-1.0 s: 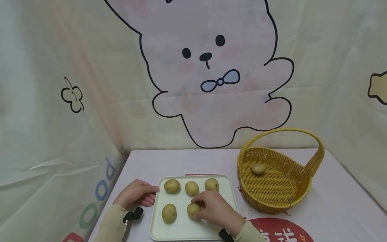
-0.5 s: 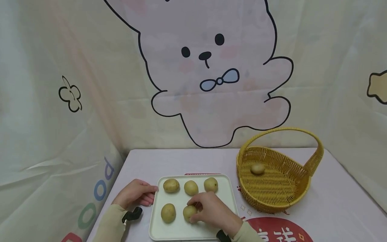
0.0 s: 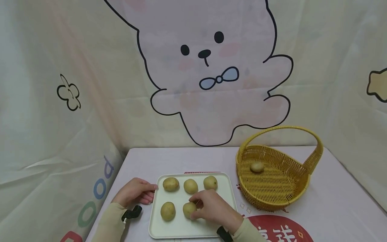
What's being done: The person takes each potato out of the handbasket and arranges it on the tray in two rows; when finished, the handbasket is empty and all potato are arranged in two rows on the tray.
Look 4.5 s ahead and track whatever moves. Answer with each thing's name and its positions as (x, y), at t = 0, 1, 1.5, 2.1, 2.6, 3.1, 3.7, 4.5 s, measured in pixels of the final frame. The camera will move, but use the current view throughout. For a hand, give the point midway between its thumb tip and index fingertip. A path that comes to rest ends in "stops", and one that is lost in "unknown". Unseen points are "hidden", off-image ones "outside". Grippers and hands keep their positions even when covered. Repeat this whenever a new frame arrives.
small yellow-brown potato: (257, 167) (257, 167) (257, 167) (257, 167) (257, 167) (257, 167) (261, 167) (228, 192)
right hand: (192, 213) (237, 196) (262, 166) (261, 165) (260, 167) (259, 168) (263, 169) (231, 195)

